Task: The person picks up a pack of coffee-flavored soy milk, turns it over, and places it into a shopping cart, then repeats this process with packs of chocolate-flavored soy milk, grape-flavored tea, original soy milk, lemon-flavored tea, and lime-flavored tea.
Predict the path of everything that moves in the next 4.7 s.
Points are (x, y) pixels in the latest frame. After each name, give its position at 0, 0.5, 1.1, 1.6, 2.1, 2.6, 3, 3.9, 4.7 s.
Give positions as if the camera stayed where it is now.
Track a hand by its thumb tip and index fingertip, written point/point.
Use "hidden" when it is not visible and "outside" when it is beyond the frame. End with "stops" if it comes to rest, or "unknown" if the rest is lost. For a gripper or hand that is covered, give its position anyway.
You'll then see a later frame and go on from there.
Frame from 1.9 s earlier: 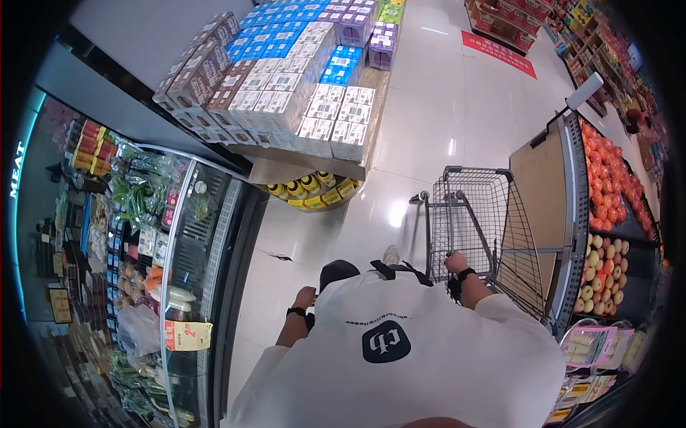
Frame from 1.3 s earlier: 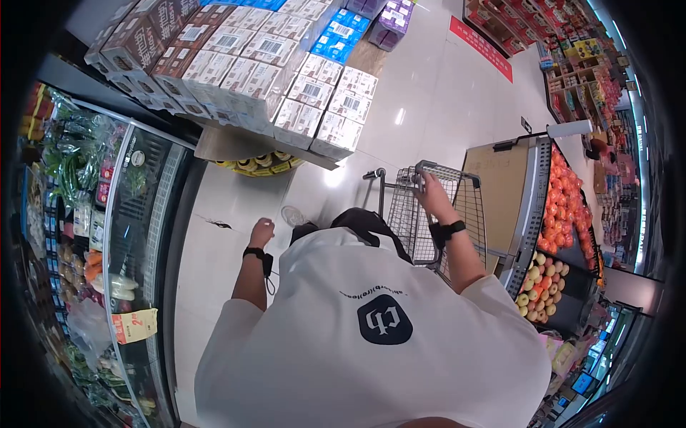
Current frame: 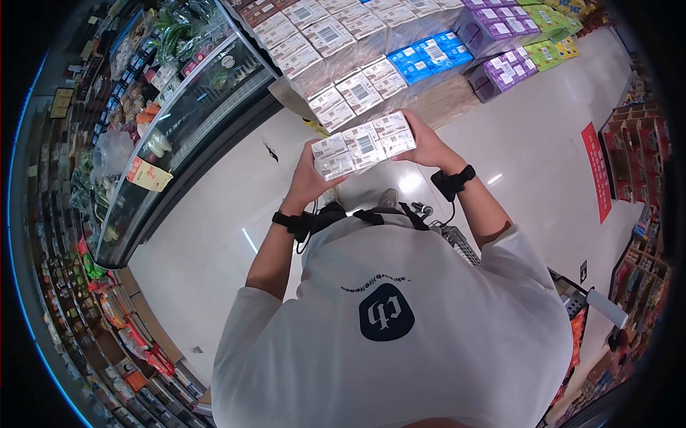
white coffee soy milk pack: (363, 146) (363, 118) (331, 53) (320, 41) (323, 44) (325, 49) (364, 43) (399, 188) (434, 295)
left hand: (347, 178)/(326, 143) (284, 93)/(314, 92) (177, 51)/(229, 34) (179, 46)/(237, 30) (197, 55)/(246, 52) (219, 78)/(208, 30) (174, 119)/(201, 8) (337, 236)/(351, 178) (435, 323)/(473, 287)
right hand: (394, 160)/(391, 113) (406, 93)/(381, 93) (332, 17)/(319, 21) (362, 1)/outside outside/(334, 27) (343, 48)/(368, 4) (421, 53)/(374, 36) (386, 235)/(450, 209) (436, 349)/(438, 326)

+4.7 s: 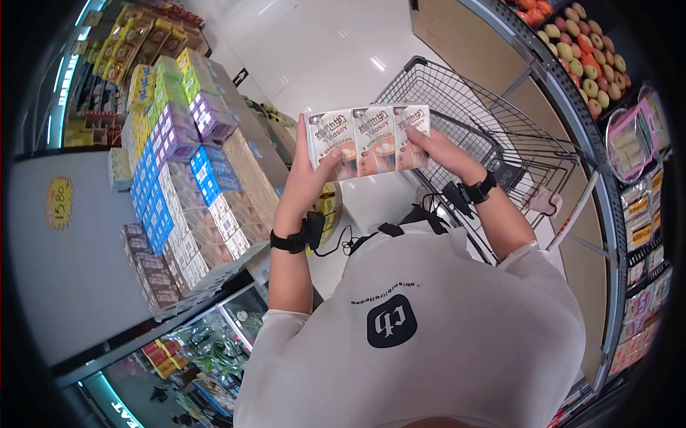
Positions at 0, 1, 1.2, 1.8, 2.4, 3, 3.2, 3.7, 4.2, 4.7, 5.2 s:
white coffee soy milk pack: (368, 141) (466, 144) (470, 141) (483, 141) (483, 140) (483, 140) (483, 140) (483, 140) hidden hidden hidden
wire shopping cart: (477, 155) (477, 155) (477, 155) (477, 155) (471, 149) (462, 137) (457, 136) (452, 128) (435, 121) (401, 137) (401, 137)
left hand: (337, 151)/(306, 120) (468, 111)/(459, 117) (475, 115)/(463, 116) (473, 133)/(472, 122) (418, 115)/(420, 111) (327, 248)/(328, 245) (346, 291)/(347, 291) (353, 312)/(351, 312) (349, 306)/(350, 305) (281, 285)/(279, 283) (194, 302)/(186, 305)
right hand: (405, 128)/(394, 129) (488, 146)/(496, 156) (492, 147)/(488, 148) (491, 157)/(501, 151) (435, 183)/(436, 183) (434, 197)/(437, 194) (440, 193)/(437, 190) (437, 194)/(443, 176) (348, 179)/(342, 158) (224, 180)/(213, 175) (162, 257)/(153, 251)

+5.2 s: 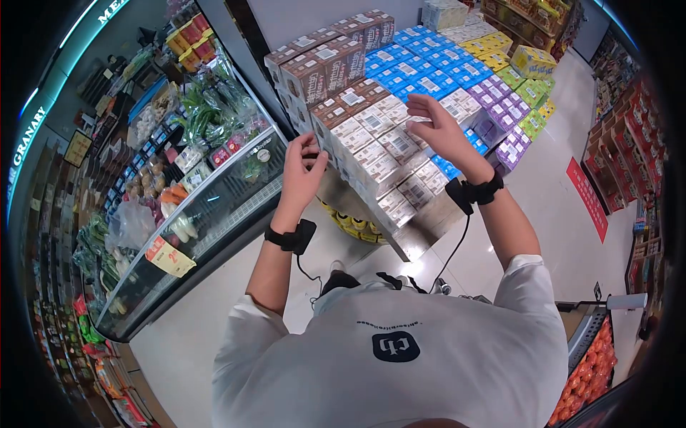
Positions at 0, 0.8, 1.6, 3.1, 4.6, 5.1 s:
brown chocolate soy milk pack: (324, 71) (324, 68) (313, 88) (422, 254) (414, 220) (411, 215)
left hand: (325, 154)/(314, 135) (308, 89)/(275, 70) (284, 115)/(256, 85) (375, 252)/(386, 219) (333, 249)/(348, 165) (358, 248)/(369, 186)
right hand: (410, 123)/(409, 98) (335, 49)/(349, 51) (312, 95)/(337, 46) (461, 295)/(459, 269) (490, 295)/(473, 234) (462, 259)/(438, 250)

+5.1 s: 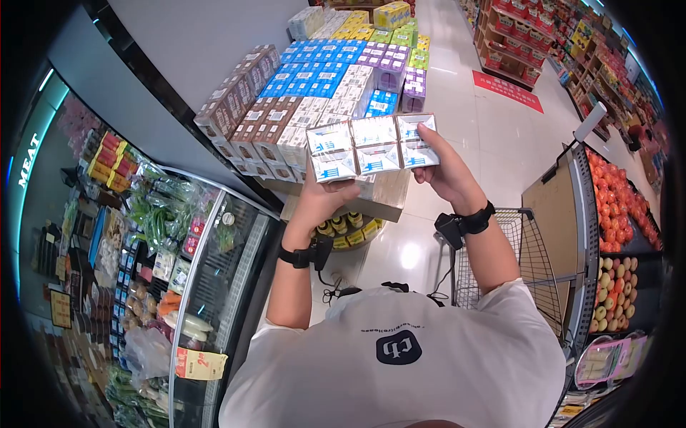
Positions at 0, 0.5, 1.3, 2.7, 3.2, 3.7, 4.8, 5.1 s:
brown chocolate soy milk pack: (373, 147) (365, 160) (377, 156) (397, 186) (478, 161) (478, 143) (551, 262) (545, 284)
left hand: (353, 186)/(331, 145) (328, 163)/(311, 133) (320, 170)/(321, 144) (380, 212)/(326, 147) (452, 164)/(427, 82) (469, 135)/(455, 64) (533, 249)/(553, 235) (527, 269)/(546, 263)
right hand: (422, 127)/(406, 142) (418, 164)/(419, 108) (413, 145)/(400, 147) (416, 216)/(435, 156) (431, 193)/(486, 177) (442, 178)/(491, 167) (536, 280)/(562, 285) (534, 298)/(554, 294)

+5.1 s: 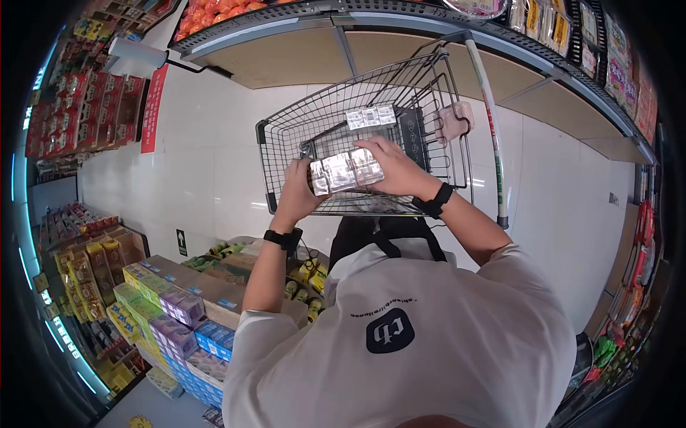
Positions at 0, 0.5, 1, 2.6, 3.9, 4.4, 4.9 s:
brown chocolate soy milk pack: (346, 171) (354, 124) (352, 107) (232, 277) stops
wire shopping cart: (367, 141) (367, 141) (367, 141) (316, 189) (274, 174) (260, 187) (251, 185)
left hand: (328, 193)/(314, 160) (350, 158)/(351, 140) (353, 148)/(355, 132) (382, 331)/(386, 331) (365, 320)/(369, 317) (364, 327)/(366, 324) (368, 331)/(370, 328)
right hand: (369, 185)/(362, 145) (387, 158)/(384, 142) (387, 137)/(383, 126) (363, 208)/(354, 208) (310, 194)/(311, 193) (298, 201)/(294, 199) (286, 197)/(288, 199)

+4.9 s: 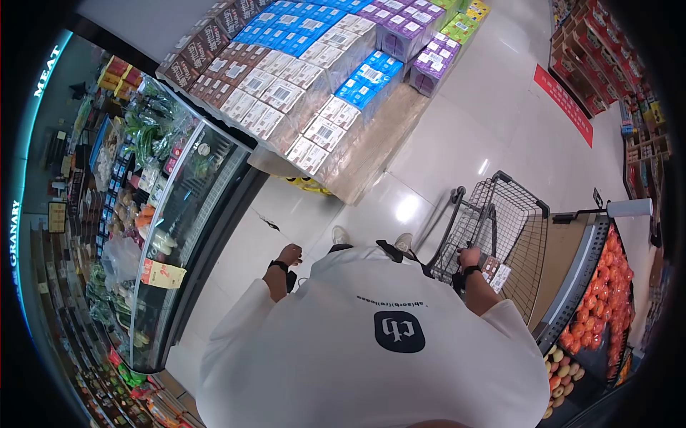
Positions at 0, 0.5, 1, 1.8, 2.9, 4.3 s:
white coffee soy milk pack: (275, 108) (275, 108) (275, 108) (275, 108) (284, 98) (309, 119)
wire shopping cart: (497, 243) (506, 233) (507, 231) (479, 212) stops
left hand: (300, 250)/(302, 252) (314, 250)/(314, 250) (313, 273)/(315, 275) (300, 247)/(299, 246) (287, 128)/(251, 102) (298, 151)/(260, 131)
right hand: (464, 250)/(461, 249) (470, 239)/(468, 237) (475, 238)/(477, 235) (442, 129)/(440, 120) (321, 88)/(294, 62) (350, 94)/(317, 67)

